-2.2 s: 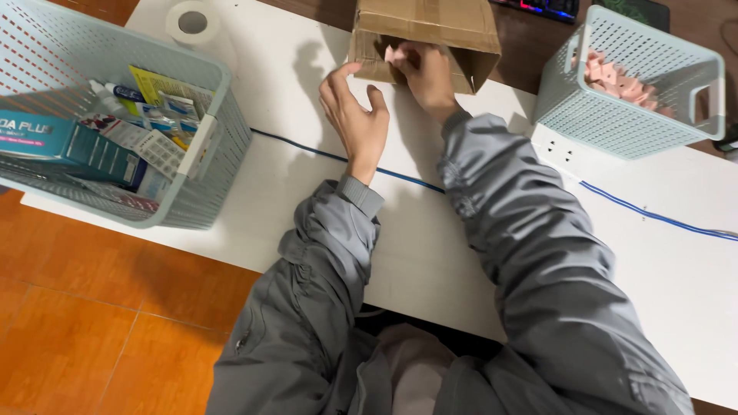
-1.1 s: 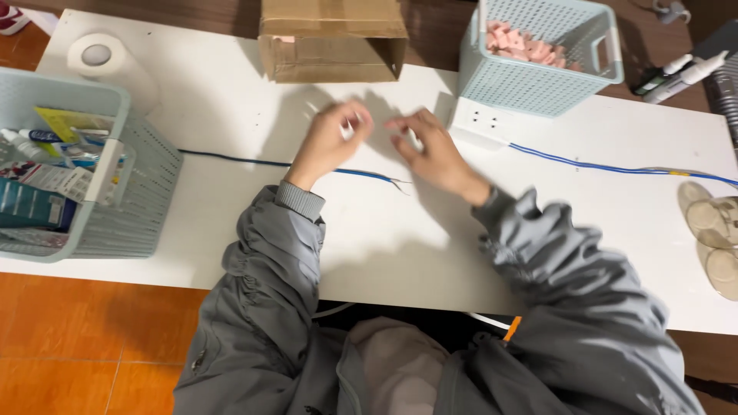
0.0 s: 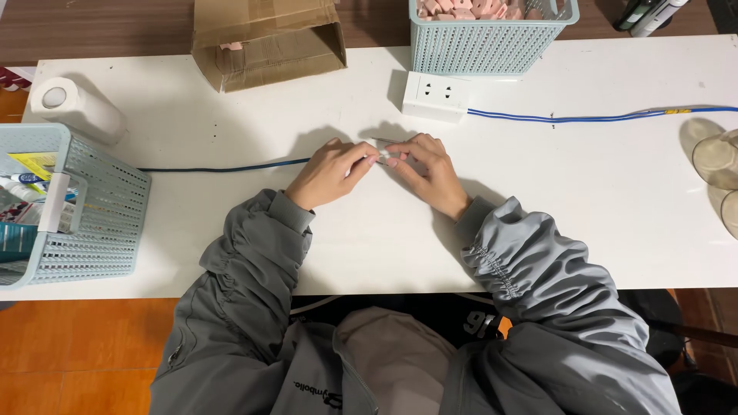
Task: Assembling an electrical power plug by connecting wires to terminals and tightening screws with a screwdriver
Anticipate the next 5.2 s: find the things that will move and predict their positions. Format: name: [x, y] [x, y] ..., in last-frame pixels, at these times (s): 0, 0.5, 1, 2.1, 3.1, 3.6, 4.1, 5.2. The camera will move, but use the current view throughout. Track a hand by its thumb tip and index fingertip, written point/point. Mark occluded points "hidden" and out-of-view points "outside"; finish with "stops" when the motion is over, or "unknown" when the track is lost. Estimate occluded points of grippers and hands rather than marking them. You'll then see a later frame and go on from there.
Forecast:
dark blue cable with stripped ends: [263, 166] [262, 167] [258, 165] [258, 164] [250, 155] stops
pink plug body with brass pins: hidden hidden hidden hidden hidden hidden [357, 126] [374, 142]
clear-handled screwdriver: [386, 141] [386, 141] [386, 141] [386, 141] [386, 141] [386, 141] [386, 141] [434, 113]
left hand: [373, 159]/[375, 160] [375, 160]/[374, 162] [375, 161]/[372, 160] [372, 152]/[369, 156] [346, 147]/[342, 149] [349, 134]/[354, 117] [351, 127]/[360, 107] [376, 150]/[379, 128]

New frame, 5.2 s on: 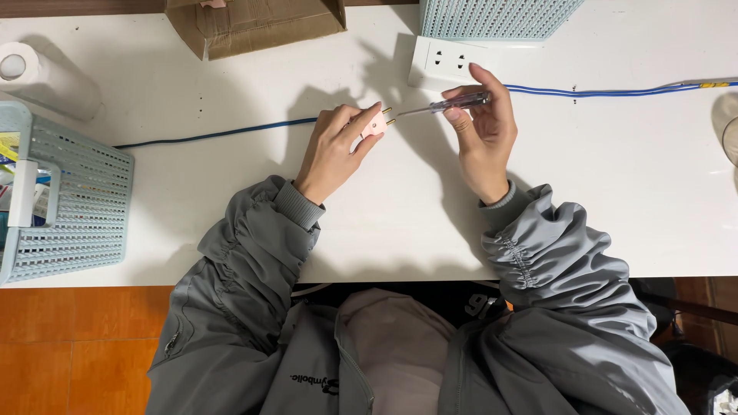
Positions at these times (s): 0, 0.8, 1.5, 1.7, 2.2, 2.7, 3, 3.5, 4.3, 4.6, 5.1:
pink plug body with brass pins: [374, 123] [384, 140] [386, 146] [386, 147] [387, 151] [390, 153] [391, 152] [387, 153] [390, 147] stops
clear-handled screwdriver: [444, 105] [421, 129] [388, 136] [380, 128] [395, 140] [401, 139] [401, 136] [404, 136] [406, 134] [409, 133] [410, 130]
left hand: [376, 132]/[379, 108] [392, 150]/[394, 125] [385, 158]/[387, 143] [392, 158]/[386, 147] [389, 164]/[388, 145] [390, 168]/[388, 148] [392, 166]/[389, 145] [391, 166]/[383, 147] [393, 158]/[387, 140] stops
right hand: [447, 108]/[472, 69] [423, 134]/[432, 105] [384, 143]/[383, 117] [372, 133]/[369, 112] [392, 143]/[383, 124] [398, 143]/[388, 117] [397, 145]/[393, 118] [403, 138]/[395, 112] [406, 140]/[400, 115] [406, 138]/[402, 114] [408, 135]/[405, 106]

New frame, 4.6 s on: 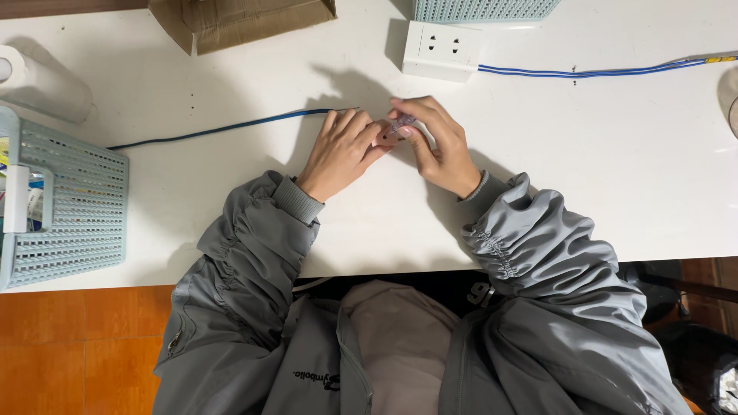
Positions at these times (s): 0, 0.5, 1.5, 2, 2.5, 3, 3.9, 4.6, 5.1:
pink plug body with brass pins: [387, 136] [385, 135] [389, 135] [380, 137] [330, 94] [330, 95] [334, 98] [332, 98] [346, 109]
clear-handled screwdriver: [401, 122] [402, 118] [415, 112] [474, 96] [437, 143] [430, 145] [435, 142] [424, 149] [425, 128]
left hand: [388, 148]/[383, 127] [389, 150]/[385, 127] [388, 148]/[386, 127] [372, 126]/[383, 119] [310, 82]/[322, 71] [311, 82]/[322, 70] [316, 85]/[326, 73] [313, 84]/[324, 73] [330, 94]/[339, 83]
right hand: [400, 127]/[394, 102] [401, 124]/[397, 94] [422, 114]/[425, 85] [449, 87]/[476, 46] [395, 148]/[386, 143] [394, 146]/[381, 139] [401, 142]/[388, 135] [392, 151]/[376, 144] [389, 128]/[378, 112]

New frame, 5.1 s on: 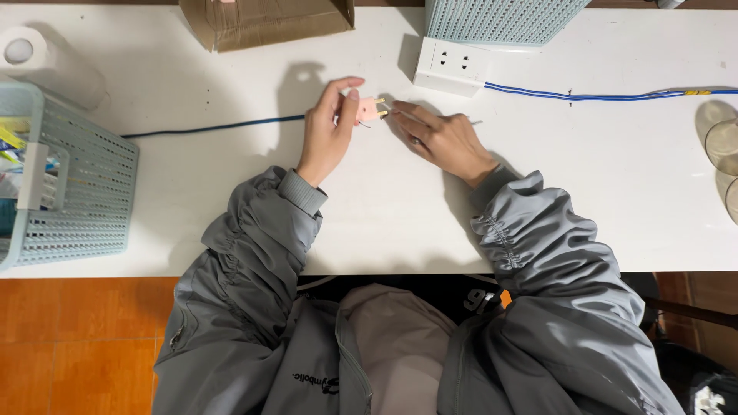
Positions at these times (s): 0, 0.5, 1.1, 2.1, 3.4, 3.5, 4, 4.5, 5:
dark blue cable with stripped ends: [247, 122] [247, 122] [252, 123] [251, 117] [251, 117] [251, 117] [251, 117] [250, 122] [259, 136]
pink plug body with brass pins: [367, 111] [395, 148] [396, 158] stops
clear-handled screwdriver: [438, 135] [449, 151] [450, 152] [449, 114] [424, 133] [428, 132] [458, 89] [443, 100] [442, 104]
pink plug cover: hidden hidden [399, 153] [428, 120] stops
left hand: [353, 95]/[362, 85] [388, 132]/[392, 124] [342, 116]/[335, 113] [406, 162]/[401, 151] [404, 161]/[397, 148] [403, 160]/[397, 144] [403, 124]/[399, 105] [353, 111]/[341, 116] [372, 120]/[367, 124]
right hand: [404, 133]/[394, 117] [400, 162]/[402, 134] [404, 167]/[402, 142] [451, 110]/[461, 78] [418, 137]/[422, 103] [429, 130]/[431, 108] [468, 95]/[477, 88] [467, 110]/[458, 98] [450, 108]/[446, 101]

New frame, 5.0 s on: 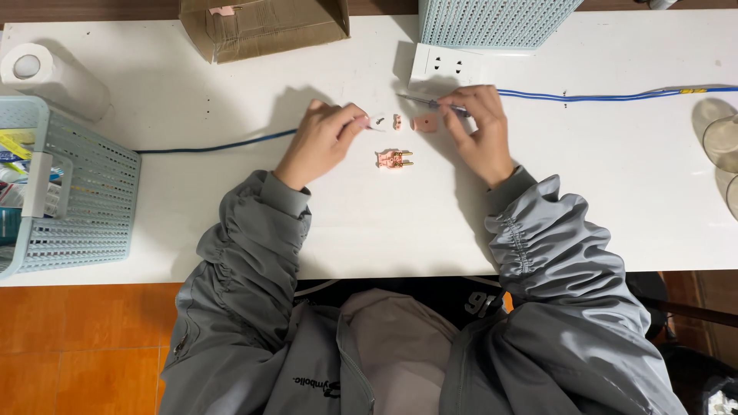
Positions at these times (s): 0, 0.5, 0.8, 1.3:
dark blue cable with stripped ends: [256, 139] [262, 150] [264, 150] [267, 153]
left hand: [367, 121]/[363, 126] [388, 143]/[380, 148] [387, 144]/[379, 150] [391, 169]/[382, 149]
right hand: [444, 109]/[440, 102] [399, 147]/[399, 138] [401, 143]/[402, 142] [415, 154]/[411, 137]

